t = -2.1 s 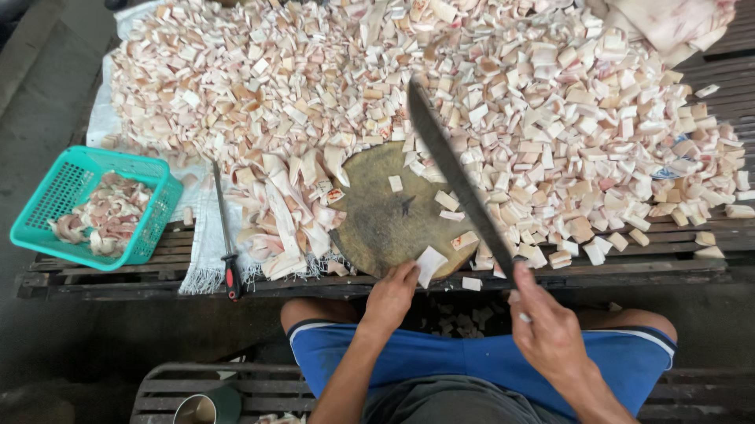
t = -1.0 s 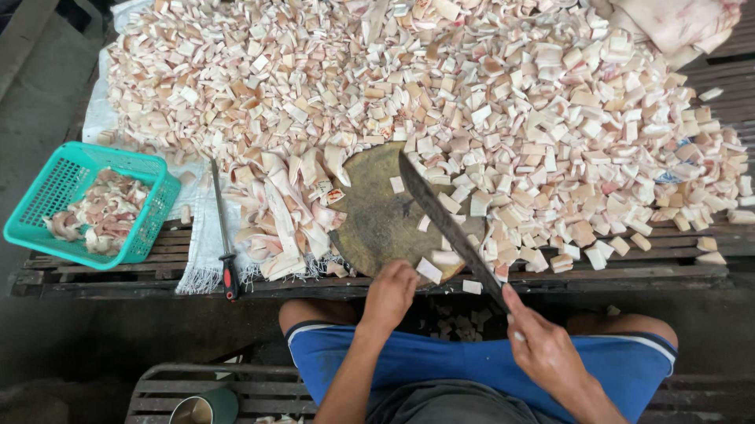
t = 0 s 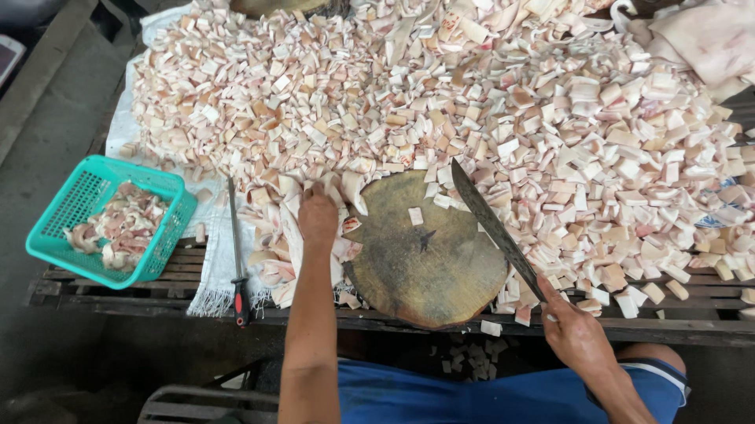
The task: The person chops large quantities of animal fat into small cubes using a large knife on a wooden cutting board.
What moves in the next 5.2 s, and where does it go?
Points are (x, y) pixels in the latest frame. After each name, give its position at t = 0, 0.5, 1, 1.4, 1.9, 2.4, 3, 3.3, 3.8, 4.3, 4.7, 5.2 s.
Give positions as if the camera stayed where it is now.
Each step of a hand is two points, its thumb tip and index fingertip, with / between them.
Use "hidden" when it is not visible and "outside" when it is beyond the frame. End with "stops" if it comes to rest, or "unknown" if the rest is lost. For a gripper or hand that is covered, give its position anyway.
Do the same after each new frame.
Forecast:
large dark machete knife: (500, 236) (559, 248) (513, 286) (517, 275) (478, 293) (507, 270) (465, 294) (496, 273) (477, 289) (461, 288) (558, 234) (528, 243)
fat strip with red stamp: (319, 194) (356, 197) (447, 295) (450, 293) (388, 257) (459, 309) (446, 291) (452, 295) (448, 310) (450, 303) (462, 294) (441, 310)
left hand: (327, 196)/(320, 188) (364, 206)/(371, 189) (407, 290)/(410, 291) (461, 313)/(449, 284) (404, 278)/(398, 249) (456, 328)/(440, 293) (434, 319)/(431, 288) (436, 324)/(438, 292) (439, 331)/(440, 295) (447, 324)/(439, 303) (459, 311)/(454, 289) (432, 346)/(421, 307)
right hand: (550, 317)/(541, 274) (589, 345)/(595, 298) (556, 376)/(556, 328) (557, 366)/(558, 322) (540, 387)/(535, 341) (552, 376)/(558, 327) (532, 385)/(519, 339) (558, 387)/(555, 338) (537, 383)/(529, 338) (527, 388)/(516, 339) (567, 369)/(587, 344) (560, 373)/(577, 342)

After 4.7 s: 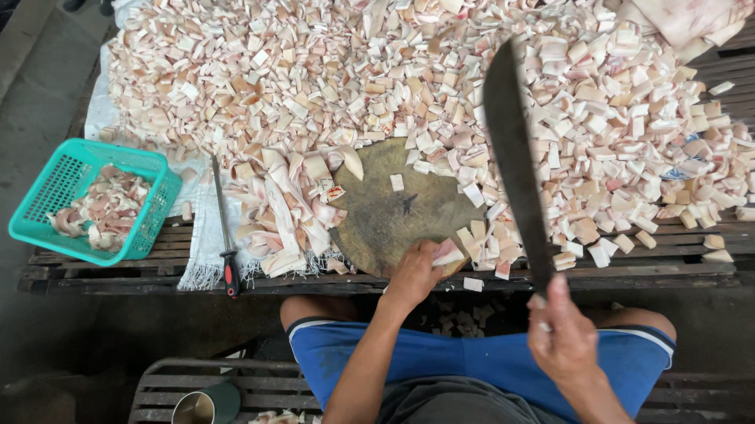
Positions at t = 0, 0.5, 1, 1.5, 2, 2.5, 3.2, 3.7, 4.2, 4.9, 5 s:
large dark machete knife: (523, 183) (498, 194) (491, 195) (488, 191) (484, 193) (465, 198) (439, 242) (425, 247) (429, 289) (471, 190) (470, 192)
fat strip with red stamp: (444, 254) (424, 270) (425, 268) (426, 267) (426, 265) (425, 263) (424, 262) (421, 269) (417, 267) hidden hidden
left hand: (440, 268)/(435, 248) (415, 300)/(404, 264) (408, 290)/(403, 268) (415, 284)/(409, 262) (421, 284)/(413, 261) (423, 278)/(413, 256) (418, 280)/(409, 266) (416, 287)/(404, 266) (334, 238)/(317, 229) (323, 170)/(271, 156) (317, 163)/(279, 146)
right hand: (534, 304)/(548, 276) (528, 310)/(541, 278) (531, 315)/(540, 278) (529, 312)/(539, 274) (523, 312)/(533, 278) (518, 311)/(522, 284) (487, 323)/(480, 288) (484, 331)/(471, 289) (505, 357)/(487, 314) (512, 263)/(508, 230) (510, 268)/(508, 231)

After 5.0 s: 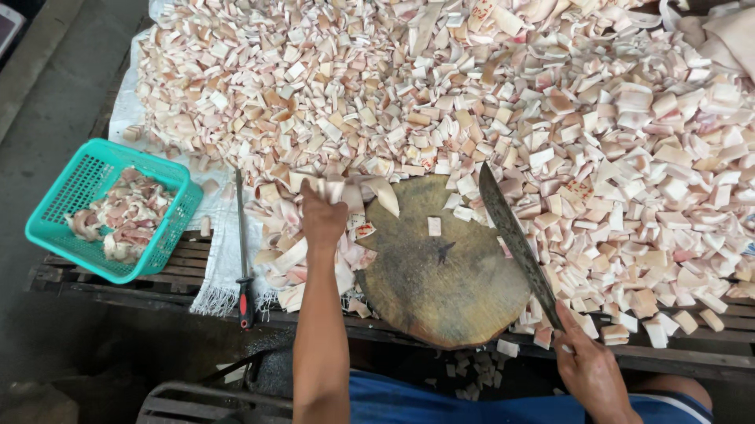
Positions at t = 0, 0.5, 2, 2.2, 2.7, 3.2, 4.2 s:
large dark machete knife: (519, 247) (506, 256) (560, 306) (566, 294) (533, 300) (527, 298) (516, 304)
pale strip of fat: hidden (359, 181) (506, 315) (505, 330) (496, 332) (485, 336) (487, 341)
left hand: (345, 201)/(304, 177) (402, 188)/(360, 166) (487, 344)/(493, 310) (485, 346)/(494, 319) (490, 343)/(484, 313) (469, 362)/(465, 336) (485, 356)/(477, 340)
right hand: (563, 346)/(564, 303) (546, 354)/(551, 314) (590, 415)/(605, 365) outside/(622, 381) (586, 420)/(592, 377) (585, 422)/(589, 375) outside/(585, 390)

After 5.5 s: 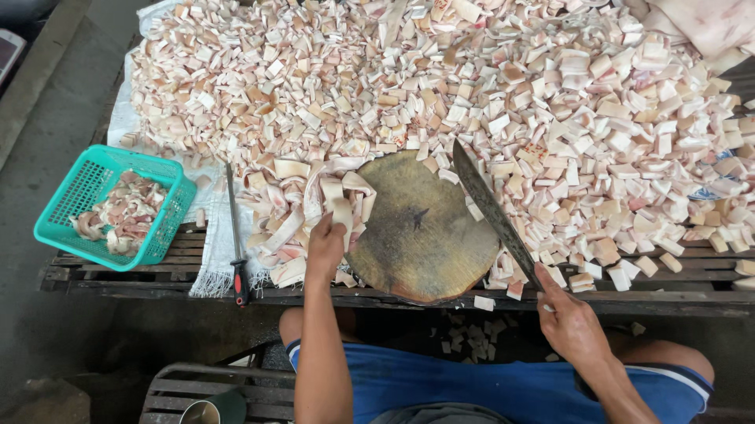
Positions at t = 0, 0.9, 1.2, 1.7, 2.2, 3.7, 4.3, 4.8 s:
large dark machete knife: (498, 219) (464, 251) (506, 215) (496, 217) (485, 219) (480, 226) (493, 249) (475, 247)
long white strip of fat: (339, 210) (450, 277) (446, 281) (446, 281) (442, 283) hidden hidden hidden
pink-streaked strip of fat: hidden (332, 198) (332, 198) (332, 198) (332, 198) (333, 194) (450, 273) (445, 284)
left hand: (343, 225)/(348, 212) (424, 314)/(425, 294) (426, 312)/(425, 297) (429, 308)/(430, 296) (432, 305)/(432, 296) (343, 203)/(340, 203) (419, 298)/(430, 284) (422, 310)/(420, 294)
right hand: (542, 303)/(541, 264) (522, 341)/(510, 296) (551, 340)/(564, 305) (542, 339)/(553, 309) (534, 343)/(544, 312) (535, 309)/(527, 264) (540, 350)/(539, 302) (522, 347)/(516, 306)

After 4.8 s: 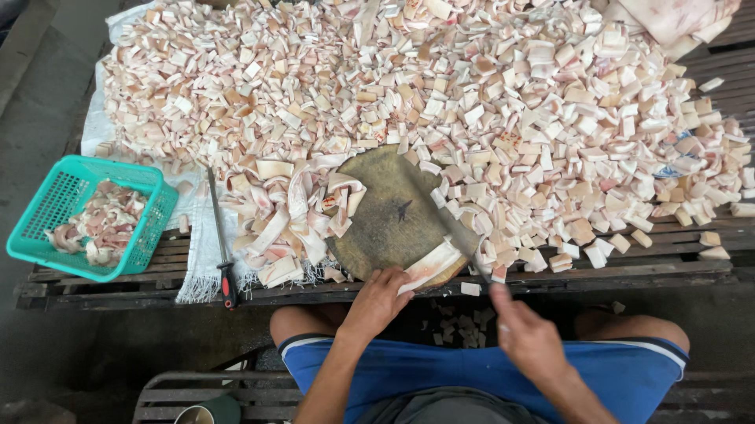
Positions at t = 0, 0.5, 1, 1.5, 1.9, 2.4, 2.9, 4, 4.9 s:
large dark machete knife: (455, 228) (451, 224) (441, 234) (431, 242) (470, 193) (459, 195) (453, 201) (451, 209) (471, 197)
curved wide strip of fat: (349, 183) (349, 183) (349, 183) (349, 183) (349, 183) (349, 183) (349, 183) (344, 163) (426, 255)
left hand: (409, 293)/(406, 278) (412, 290)/(408, 276) (421, 283)/(414, 270) (428, 280)/(421, 269) (433, 278)/(420, 261) (409, 289)/(412, 275) (412, 285)/(409, 280) (359, 173)/(347, 169) (404, 277)/(414, 263)
right hand: (505, 320)/(497, 281) (502, 322)/(497, 281) (499, 320)/(489, 281) (492, 327)/(483, 286) (517, 314)/(529, 287) (512, 314)/(519, 284) (508, 317)/(515, 287) (517, 284)/(503, 241) (527, 306)/(534, 270)

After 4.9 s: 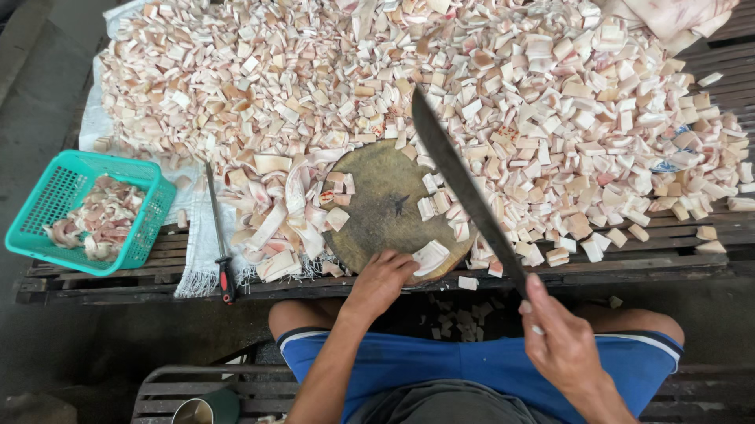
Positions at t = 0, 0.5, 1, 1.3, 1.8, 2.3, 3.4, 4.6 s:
large dark machete knife: (472, 200) (452, 230) (445, 237) (458, 213) (472, 192) (466, 192) (421, 229) (505, 103)
curved wide strip of fat: (427, 258) (425, 265) (420, 268) (422, 266) (422, 263) (419, 269) (406, 272) hidden
left hand: (405, 280)/(415, 265) (401, 279)/(415, 269) (399, 288)/(401, 273) (403, 283)/(403, 274) (406, 274)/(408, 268) (398, 286)/(406, 275) (390, 287)/(391, 283) (452, 253)/(435, 228)
right hand: (527, 310)/(535, 274) (511, 321)/(506, 279) (503, 318)/(493, 277) (509, 314)/(514, 290) (514, 311)/(526, 282) (512, 311)/(522, 285) (495, 333)/(495, 298) (549, 176)/(544, 139)

